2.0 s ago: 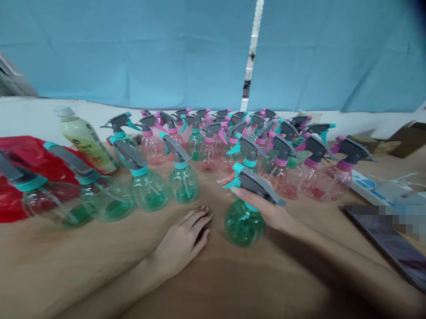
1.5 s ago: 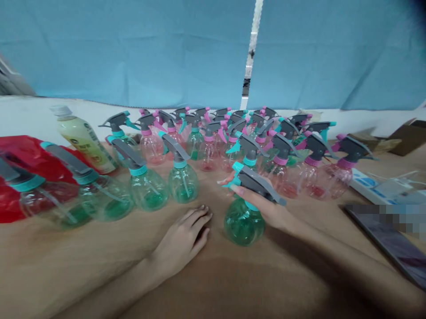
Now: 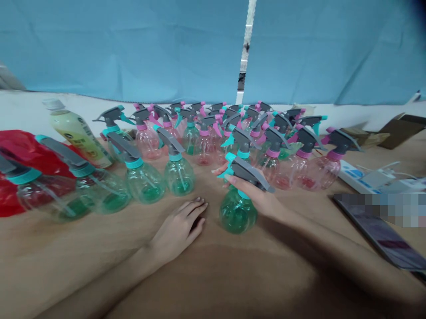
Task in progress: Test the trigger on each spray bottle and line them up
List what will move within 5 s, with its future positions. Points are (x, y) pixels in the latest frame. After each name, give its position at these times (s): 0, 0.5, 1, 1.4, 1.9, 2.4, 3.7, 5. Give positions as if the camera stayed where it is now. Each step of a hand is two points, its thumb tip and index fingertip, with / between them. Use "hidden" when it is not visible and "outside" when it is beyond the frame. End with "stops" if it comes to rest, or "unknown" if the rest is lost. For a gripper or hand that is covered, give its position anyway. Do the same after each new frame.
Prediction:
right hand: (228, 180)/(223, 176) (229, 179)/(222, 174) (228, 180)/(223, 175) (227, 178)/(223, 176) (227, 175)/(227, 184) (228, 178)/(223, 176) (228, 178)/(225, 176) (227, 177)/(231, 185)

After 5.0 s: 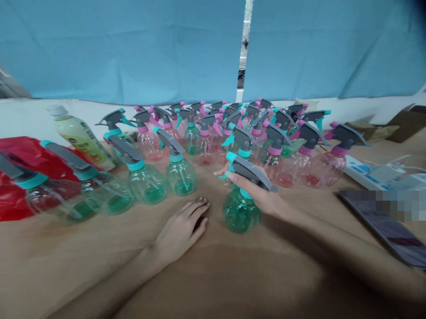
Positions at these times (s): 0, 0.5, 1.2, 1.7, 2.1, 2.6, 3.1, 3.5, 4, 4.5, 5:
green spray bottle with grey and teal trigger head: (243, 201) (245, 202) (244, 202) (244, 202) (244, 202) (244, 202) (245, 203) (245, 203) (242, 206) (243, 206) (216, 176)
left hand: (206, 219)/(211, 206) (205, 218)/(211, 206) (206, 219)/(211, 206) (206, 219)/(211, 206) (205, 219)/(211, 207) (205, 219)/(211, 206) (206, 218)/(211, 205) (204, 216)/(211, 210) (204, 222)/(211, 220) (203, 223)/(210, 209) (200, 222)/(205, 215)
right hand: (228, 176)/(232, 184) (230, 175)/(227, 180) (229, 178)/(223, 175) (229, 178)/(223, 176) (229, 178)/(225, 176) (229, 176)/(228, 181) (230, 178)/(229, 183) (230, 179)/(226, 180) (228, 183)/(227, 174) (244, 217)/(250, 195) (211, 183)/(223, 168)

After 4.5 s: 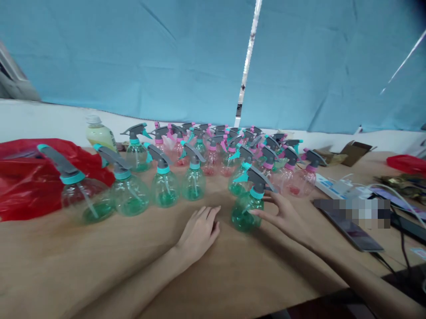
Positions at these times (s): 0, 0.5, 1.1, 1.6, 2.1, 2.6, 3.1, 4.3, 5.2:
green spray bottle with grey and teal trigger head: (251, 203) (227, 181) (219, 171) (223, 170) stops
green spray bottle with grey and teal trigger head: (240, 174) (240, 174) (240, 174) (240, 171) (240, 177) (255, 213) (267, 216) (259, 197) (261, 198)
left hand: (215, 221)/(221, 210) (212, 222)/(215, 216) (212, 220)/(217, 213) (214, 219)/(218, 210) (227, 211)/(228, 198) (262, 231)/(255, 196) (273, 240)/(267, 201) (232, 220)/(236, 206) (232, 220)/(235, 206)
right hand: (253, 211)/(255, 196) (223, 186)/(231, 176) (218, 178)/(225, 165) (249, 170)/(253, 164) (243, 177)/(251, 170) (266, 216)/(262, 192) (279, 198)/(266, 185) (256, 175)/(249, 173) (256, 175)/(252, 179)

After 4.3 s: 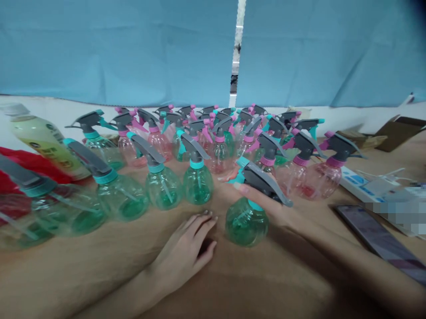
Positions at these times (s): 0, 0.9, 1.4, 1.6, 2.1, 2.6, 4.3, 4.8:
right hand: (239, 189)/(229, 184) (239, 189)/(235, 193) (239, 191)/(228, 186) (237, 192)/(227, 180) (237, 191)/(227, 173) (238, 193)/(230, 180) (240, 190)/(231, 185) (236, 191)/(228, 179)

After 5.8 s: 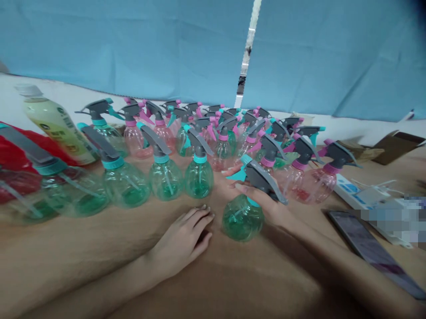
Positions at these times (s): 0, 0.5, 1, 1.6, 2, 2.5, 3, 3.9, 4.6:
right hand: (238, 186)/(230, 177) (239, 184)/(239, 188) (241, 185)/(236, 185) (239, 184)/(233, 174) (240, 185)/(233, 176) (240, 187)/(234, 180) unknown

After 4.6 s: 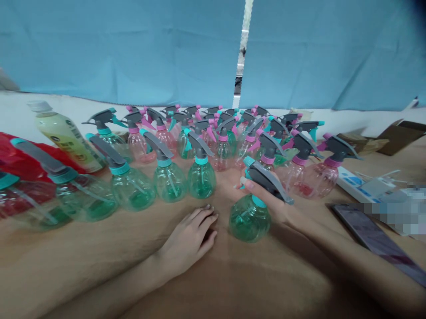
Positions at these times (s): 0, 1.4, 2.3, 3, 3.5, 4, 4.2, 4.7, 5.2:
green spray bottle with grey and teal trigger head: (253, 209) (253, 209) (253, 210) (255, 210) (254, 209) (254, 209) (252, 208) (254, 211) (240, 190)
right hand: (245, 186)/(243, 185) (243, 187)/(236, 184) (242, 186)/(234, 178) (243, 186)/(239, 187) (242, 186)/(235, 181) (242, 185)/(235, 180) (240, 185)/(237, 183) (247, 213)/(252, 193) (232, 204)/(247, 178)

